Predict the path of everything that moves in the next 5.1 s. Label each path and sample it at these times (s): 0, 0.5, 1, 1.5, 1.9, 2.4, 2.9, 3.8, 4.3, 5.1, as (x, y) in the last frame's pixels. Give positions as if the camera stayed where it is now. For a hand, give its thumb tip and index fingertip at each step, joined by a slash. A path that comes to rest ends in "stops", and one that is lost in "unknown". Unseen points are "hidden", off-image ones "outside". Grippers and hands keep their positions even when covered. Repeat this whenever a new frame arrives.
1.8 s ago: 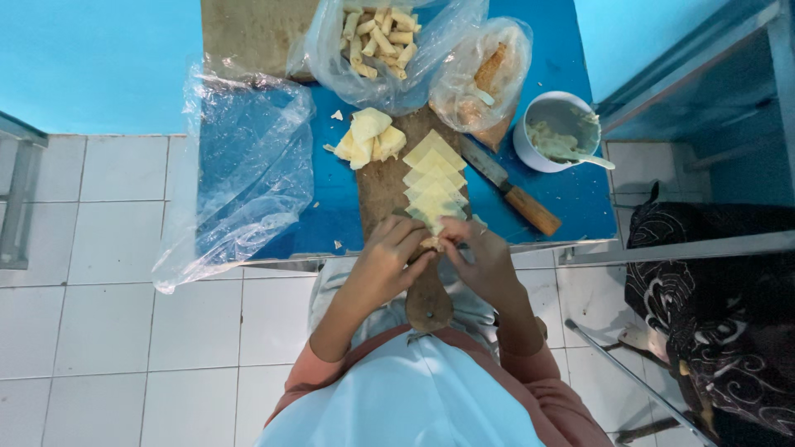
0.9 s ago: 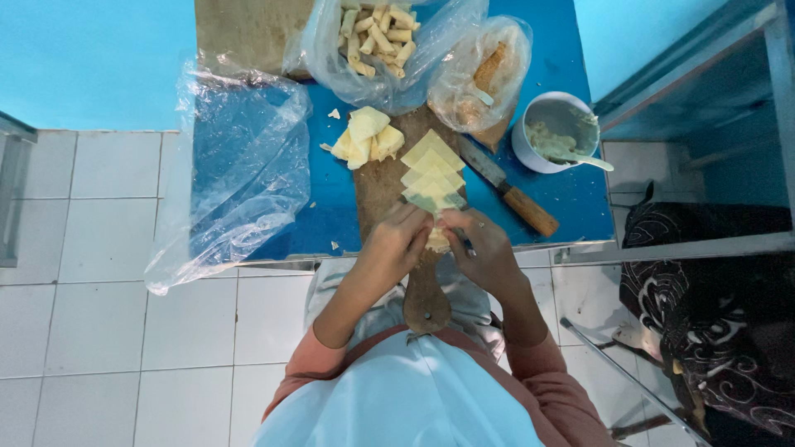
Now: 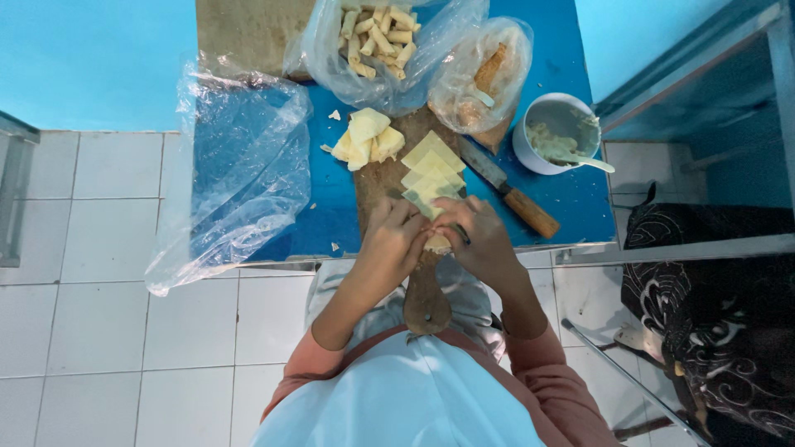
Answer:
white plastic spoon: (483, 98) (483, 98) (483, 98) (483, 98) (483, 98) (483, 98) (483, 91) (484, 81) (513, 74) (451, 215)
yellow pastry wrapper: (432, 221) (430, 220) (430, 215) (429, 202) (433, 199) (434, 165) hidden hidden hidden hidden
left hand: (428, 235)/(428, 225) (426, 228)/(422, 218) (420, 227)/(423, 216) (418, 225)/(413, 185) (437, 222)/(422, 182) (400, 213)/(381, 176) (427, 232)/(405, 205) (423, 225)/(416, 210) (411, 224)/(410, 209) (403, 232)/(399, 214)
right hand: (438, 230)/(438, 203) (435, 232)/(436, 214) (437, 230)/(437, 216) (440, 209)/(446, 188) (453, 216)/(458, 179) (451, 195)/(423, 165) (496, 80)/(493, 47) (492, 72)/(514, 34) (544, 61)/(568, 29) (487, 206)/(505, 183)

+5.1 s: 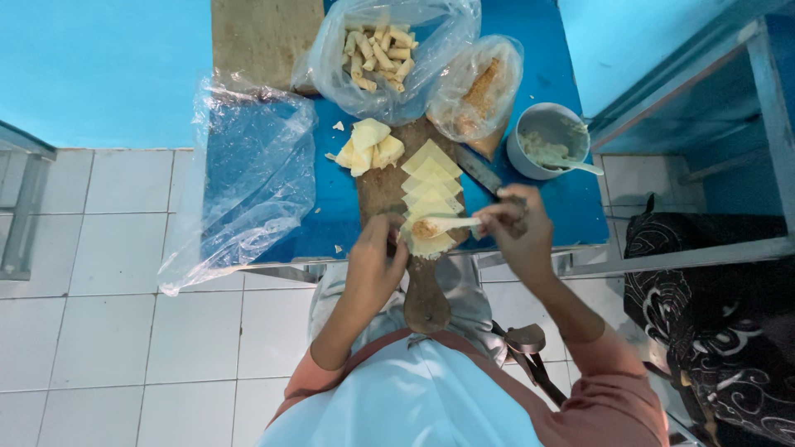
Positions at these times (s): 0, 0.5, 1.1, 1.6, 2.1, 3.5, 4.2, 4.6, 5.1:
white plastic spoon: (451, 223) (437, 248) (458, 179) (479, 111) stops
yellow pastry wrapper: (430, 243) (428, 246) (435, 242) (431, 242) (425, 244) (421, 240) (419, 235) (419, 227) (412, 221)
left hand: (404, 239)/(400, 221) (404, 238)/(400, 223) (413, 247)/(415, 236) (416, 253)/(420, 242) (416, 252)/(418, 239) (413, 256)/(417, 246) (412, 260)/(415, 249) (412, 249)/(414, 241) (409, 243)/(408, 234)
right hand: (486, 215)/(503, 192) (473, 280)/(477, 277) (517, 118)/(530, 88) (440, 250)/(449, 218) (429, 250)/(443, 226) (430, 251)/(433, 237) (426, 255)/(422, 234) (433, 242)/(418, 218) (425, 241)/(414, 220)

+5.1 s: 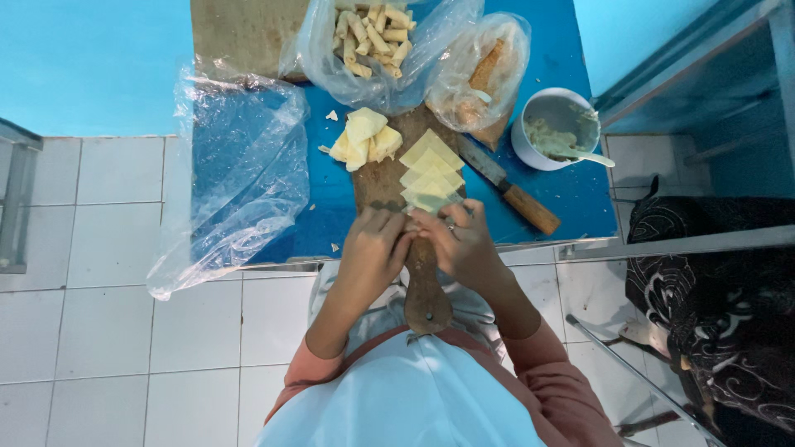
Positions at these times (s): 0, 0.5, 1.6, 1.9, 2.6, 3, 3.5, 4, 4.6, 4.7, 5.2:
white plastic spoon: (481, 96) (481, 96) hidden hidden (489, 63) (489, 79) (519, 69) (451, 201) (433, 229) (433, 230) (490, 164)
yellow pastry wrapper: (434, 215) (434, 215) (434, 215) (434, 215) (437, 216) (425, 233) (425, 234) (425, 235) (424, 239) (424, 240) (426, 233)
yellow pastry wrapper: (431, 196) (431, 196) (431, 196) (431, 196) (435, 198) (424, 212) stops
left hand: (408, 235)/(407, 226) (398, 212)/(397, 199) (415, 208)/(397, 180) (420, 208)/(408, 200) (421, 210)/(416, 192) (408, 225)/(402, 204) (405, 224)/(402, 208) (399, 224)/(395, 208) (397, 219)/(392, 207) (398, 222)/(394, 209) (403, 225)/(400, 210)
right hand: (425, 232)/(414, 212) (427, 223)/(420, 194) (480, 85)/(518, 22) (498, 87)/(496, 52) (504, 53)/(506, 2) (504, 71)/(510, 28) (561, 53)/(575, 20) (488, 188)/(500, 160) (474, 254)/(477, 252) (474, 255)/(479, 258) (520, 183)/(542, 176)

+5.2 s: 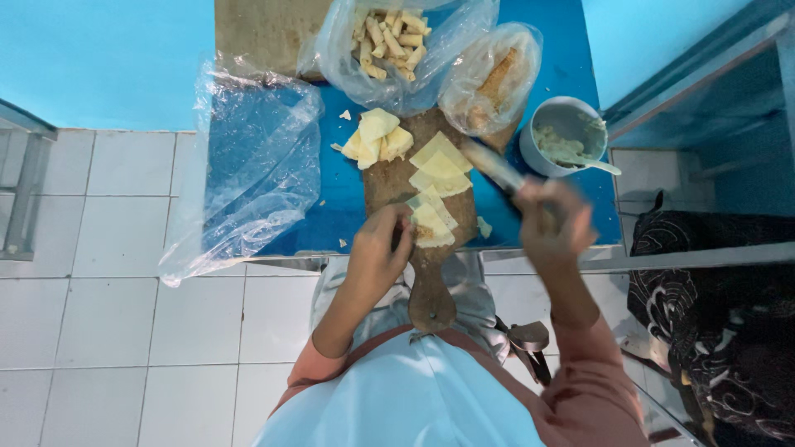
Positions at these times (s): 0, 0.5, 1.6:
white plastic spoon: (497, 170) (514, 110) (514, 110)
left hand: (409, 226)/(406, 212) (411, 233)/(417, 220) (422, 238)/(425, 225)
right hand: (526, 190)/(549, 184) (471, 196)/(482, 164) (439, 235)/(454, 208)

